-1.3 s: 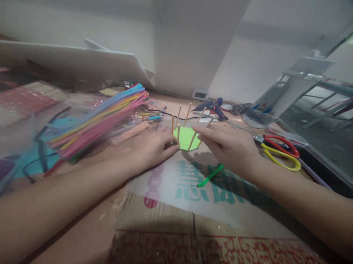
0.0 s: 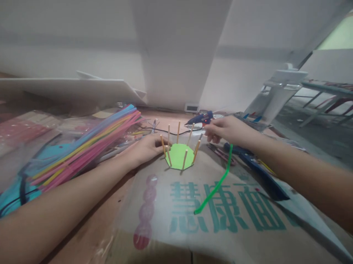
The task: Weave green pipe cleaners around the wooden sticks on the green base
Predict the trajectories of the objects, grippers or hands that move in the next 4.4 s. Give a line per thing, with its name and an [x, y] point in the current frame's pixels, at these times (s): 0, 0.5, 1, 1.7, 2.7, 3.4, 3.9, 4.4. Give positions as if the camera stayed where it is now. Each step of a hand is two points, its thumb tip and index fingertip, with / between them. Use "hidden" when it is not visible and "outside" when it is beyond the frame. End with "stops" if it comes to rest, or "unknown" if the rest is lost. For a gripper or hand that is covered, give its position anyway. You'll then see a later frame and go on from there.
green pipe cleaner: [226, 174] [226, 174] [226, 174] [197, 174] [208, 163] [204, 97] [194, 98] [218, 151]
left hand: [171, 147]/[171, 147] [171, 147]/[171, 148] [164, 137]/[166, 135] [177, 188]/[180, 187] [176, 173]/[177, 172] [176, 172]/[170, 179] [177, 171]/[176, 171] unknown
right hand: [202, 131]/[207, 138] [180, 147]/[186, 145] [211, 143]/[216, 148] [204, 177]/[199, 181] [208, 168]/[205, 166] unknown

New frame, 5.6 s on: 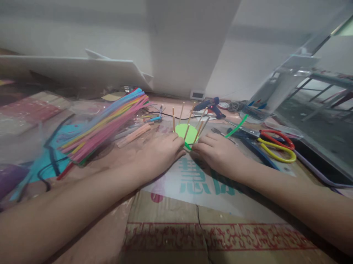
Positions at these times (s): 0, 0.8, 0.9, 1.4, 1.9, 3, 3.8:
green pipe cleaner: [229, 134] [238, 127] [240, 132] [247, 146] [270, 115] [213, 157] [220, 161]
green base with wooden sticks: [186, 135] [179, 131] [180, 136] [184, 140] stops
left hand: [184, 153]/[178, 149] [169, 131]/[169, 133] [163, 128]/[166, 126] [178, 144]/[177, 138] [177, 143]/[178, 140] [190, 152]/[188, 147] [183, 154]/[187, 152]
right hand: [195, 152]/[194, 152] [190, 138]/[187, 135] [191, 142]/[187, 140] [203, 155]/[193, 148] [208, 136]/[202, 136] [205, 142]/[201, 139] [210, 145]/[213, 151]

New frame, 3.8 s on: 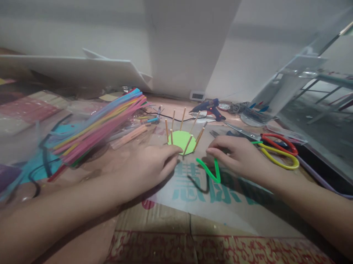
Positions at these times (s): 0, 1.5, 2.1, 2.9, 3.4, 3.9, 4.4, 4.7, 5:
green pipe cleaner: [216, 166] [193, 158] [201, 151] [209, 154] [207, 156] [204, 156] [250, 173] [208, 163] [201, 162]
left hand: [177, 158]/[182, 155] [174, 162]/[175, 162] [174, 159]/[171, 161] [159, 152]/[164, 150] [160, 157]/[155, 156] unknown
right hand: [206, 149]/[209, 155] [200, 161]/[202, 162] [207, 150]/[204, 151] [215, 148]/[213, 151] [215, 150]/[211, 153] [206, 158]/[203, 156] [198, 173]/[195, 173] [201, 165]/[199, 163] [197, 166]/[192, 156]

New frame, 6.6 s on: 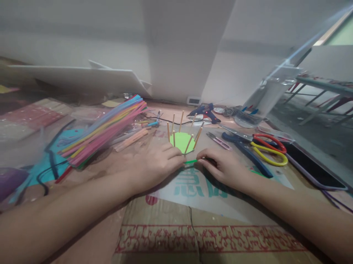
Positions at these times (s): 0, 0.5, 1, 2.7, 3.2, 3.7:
green pipe cleaner: [194, 161] [243, 168] [193, 153] [196, 146] [188, 129] [228, 132]
left hand: [182, 166]/[184, 161] [189, 168]/[186, 166] unknown
right hand: [199, 160]/[197, 162] [194, 166]/[192, 167] [198, 155]/[196, 156] [204, 141]/[200, 142] [187, 124]/[189, 125] [182, 151]/[184, 155]

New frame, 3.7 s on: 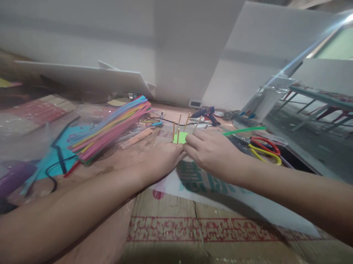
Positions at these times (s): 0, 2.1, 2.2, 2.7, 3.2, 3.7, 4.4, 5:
green pipe cleaner: [229, 133] [242, 136] [232, 149] [235, 150] stops
left hand: [186, 151]/[182, 156] [178, 152]/[178, 155] [172, 150]/[168, 156] [179, 145]/[177, 148] [180, 148]/[180, 151] stops
right hand: [189, 149]/[190, 153] [251, 137]/[244, 136] [235, 144]/[232, 144] [190, 145]/[187, 146] [189, 145]/[187, 147] [189, 146]/[186, 148] [187, 148]/[185, 150] [196, 141]/[193, 139]

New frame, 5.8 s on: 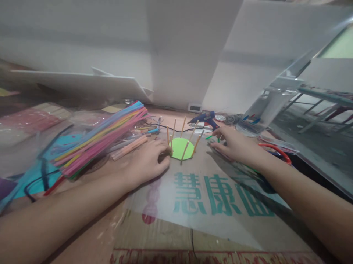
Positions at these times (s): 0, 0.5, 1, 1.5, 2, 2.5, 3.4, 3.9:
left hand: [166, 157]/[171, 155] [168, 158]/[174, 156] [171, 158]/[175, 141] [163, 149]/[164, 146] [187, 162]/[184, 163] [182, 165]/[182, 164] [176, 170]/[180, 166] [173, 173]/[181, 167]
right hand: [211, 143]/[212, 137] [216, 142]/[210, 134] [194, 160]/[191, 138] [225, 123]/[223, 119] [210, 130]/[209, 124] [217, 129]/[212, 127] [192, 155]/[190, 160] [194, 154]/[190, 160]

